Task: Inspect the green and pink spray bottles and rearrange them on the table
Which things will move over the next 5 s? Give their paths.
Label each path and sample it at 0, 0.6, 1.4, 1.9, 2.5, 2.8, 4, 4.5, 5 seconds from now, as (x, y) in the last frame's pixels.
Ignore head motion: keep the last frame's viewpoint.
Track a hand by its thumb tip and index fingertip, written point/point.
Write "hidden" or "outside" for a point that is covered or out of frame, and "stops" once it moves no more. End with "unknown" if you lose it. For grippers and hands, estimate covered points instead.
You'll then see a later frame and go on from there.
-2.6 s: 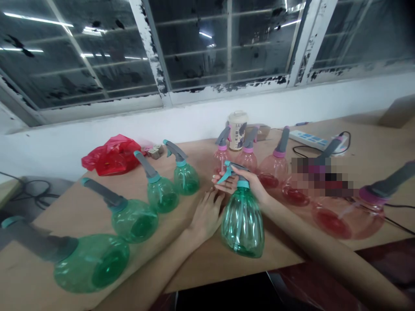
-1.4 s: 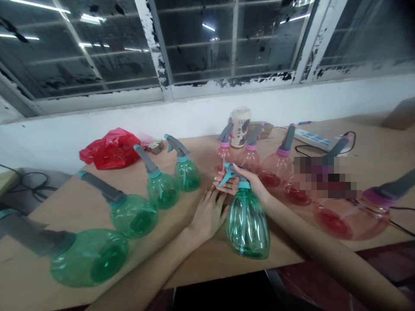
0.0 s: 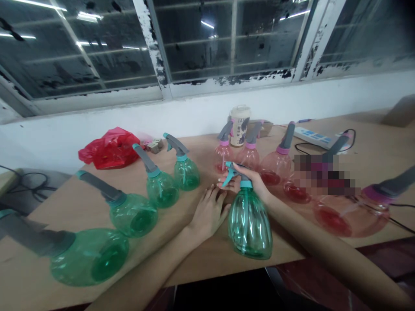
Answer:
green spray bottle: (248, 216) (246, 211) (251, 220) (245, 212) (248, 218) (246, 213) (243, 194) (209, 171) (206, 161)
left hand: (229, 206)/(228, 193) (226, 205)/(228, 193) (228, 206)/(228, 192) (226, 205)/(227, 193) (228, 205)/(229, 192) (226, 205)/(227, 193) (222, 200)/(223, 204) (242, 225)/(237, 232) (231, 204)/(228, 211)
right hand: (235, 165)/(228, 172) (237, 162)/(229, 168) (234, 168)/(231, 177) (236, 165)/(227, 169) (235, 167)/(229, 176) (235, 165)/(227, 170) (247, 208)/(250, 184) (207, 178)/(220, 161) (202, 166)/(217, 152)

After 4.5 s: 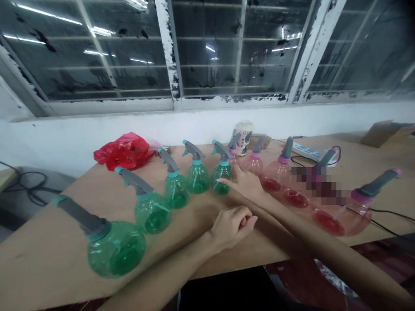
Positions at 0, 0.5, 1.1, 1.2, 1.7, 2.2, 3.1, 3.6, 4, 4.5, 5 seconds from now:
green spray bottle: (222, 173) (218, 165) (217, 163) (217, 163) (213, 162) (208, 160) (212, 157) stops
pink spray bottle: (233, 156) (233, 156) (233, 156) (233, 156) (233, 156) (233, 156) (233, 157) (233, 141) (234, 194) (234, 203) (228, 202)
left hand: (255, 219)/(249, 227) (242, 204)/(238, 210) (221, 189)/(220, 191) (218, 188)/(218, 189) (213, 183)/(212, 186) (207, 180)/(203, 175) (218, 188)/(216, 186) (219, 182)/(216, 180) (236, 194)/(224, 173) (240, 189)/(237, 178) (232, 191)/(232, 183)
right hand: (220, 180)/(229, 166) (214, 170)/(225, 159) (212, 168)/(224, 159) (211, 168)/(223, 159) (207, 167)/(220, 160) (201, 164)/(214, 158) (232, 145)/(235, 141) (233, 121)/(246, 124) (236, 176)/(240, 176) (232, 187)/(224, 176) (236, 188)/(235, 193)

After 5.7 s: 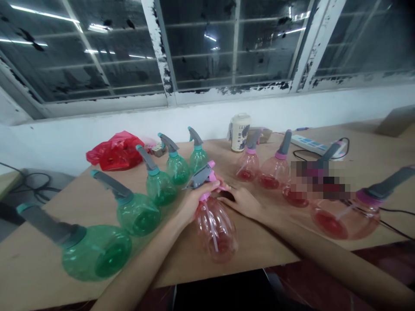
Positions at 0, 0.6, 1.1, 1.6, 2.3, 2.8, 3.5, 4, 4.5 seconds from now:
pink spray bottle: (215, 221) (216, 230) (217, 239) (214, 226) (215, 230) (211, 233) (215, 228) (214, 233) (213, 228)
left hand: (219, 182)/(221, 183) (215, 178)/(229, 182) (220, 182)/(223, 194) (207, 173)/(222, 179) (208, 175)/(226, 183) (208, 174)/(224, 186) (207, 175)/(223, 184) (210, 174)/(222, 188) (206, 173)/(222, 181)
right hand: (221, 199)/(218, 191) (227, 195)/(221, 190) (226, 196)/(221, 190) (230, 192)/(223, 187) (234, 189)/(228, 187) (234, 186)/(231, 186) (233, 190)/(230, 190) stops

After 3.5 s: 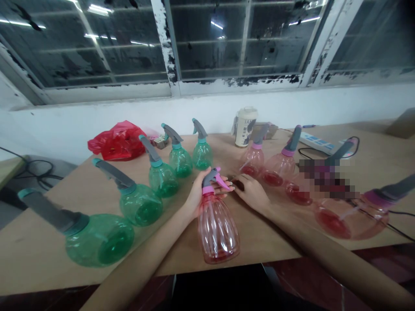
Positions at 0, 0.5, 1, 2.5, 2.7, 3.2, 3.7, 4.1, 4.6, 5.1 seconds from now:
pink spray bottle: (217, 222) (216, 226) (215, 222) (228, 222) (228, 219) (225, 180) (229, 155) (227, 148) stops
left hand: (210, 169)/(226, 178) (213, 168)/(225, 182) (209, 167)/(225, 175) (250, 200)/(250, 183) (244, 221)/(236, 178) (233, 192)/(221, 170) (237, 163)/(224, 143) (234, 154)/(222, 138) (229, 182)/(221, 164) (222, 203)/(218, 188)
right hand: (235, 185)/(232, 185) (235, 185)/(233, 184) (234, 185)/(233, 185) (226, 255)/(229, 208) (227, 248)/(231, 207) (238, 218)/(246, 188) (275, 217)/(276, 207) (258, 171)/(261, 159) (248, 156)/(265, 142) (246, 156)/(255, 149)

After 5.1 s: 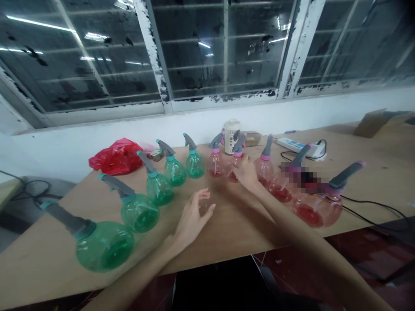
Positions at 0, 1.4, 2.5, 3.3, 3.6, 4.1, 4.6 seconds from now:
pink spray bottle: (236, 163) (208, 200) (206, 221) (205, 225) (208, 224) stops
left hand: (211, 205)/(208, 192) (210, 183)/(209, 171) (198, 172)/(212, 180) (202, 177)/(210, 186) (202, 177)/(213, 183) (201, 177)/(213, 181) (203, 179)/(217, 184)
right hand: (232, 163)/(240, 156) (229, 193)/(229, 189) (226, 196)/(225, 189) stops

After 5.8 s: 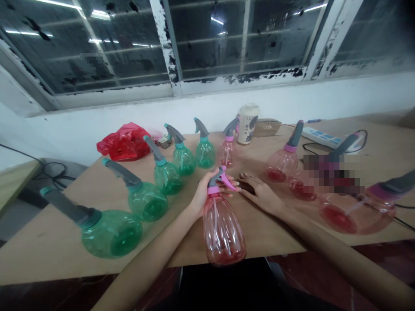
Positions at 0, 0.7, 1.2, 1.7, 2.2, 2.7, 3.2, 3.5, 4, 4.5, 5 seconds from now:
pink spray bottle: (222, 223) (222, 225) (221, 216) (222, 218) (221, 223) (230, 211) (253, 201) (249, 198) (247, 168) (254, 155) (258, 150)
left hand: (218, 169)/(233, 178) (219, 172)/(226, 183) (212, 166)/(224, 172) (213, 167)/(227, 174) (217, 168)/(223, 180) (222, 162)/(232, 169) (263, 198)/(256, 178) (257, 207)/(245, 184) (256, 174)/(243, 158) (262, 158)/(249, 147) (262, 154)/(249, 139)
right hand: (240, 190)/(237, 181) (239, 190)/(238, 182) (240, 191)/(238, 182) (240, 190)/(238, 181) (240, 191)/(238, 181) (231, 248)/(237, 192) (246, 230)/(253, 191) (245, 222)/(253, 187) (283, 220)/(288, 197) (308, 244)/(309, 224) (325, 260)/(322, 238)

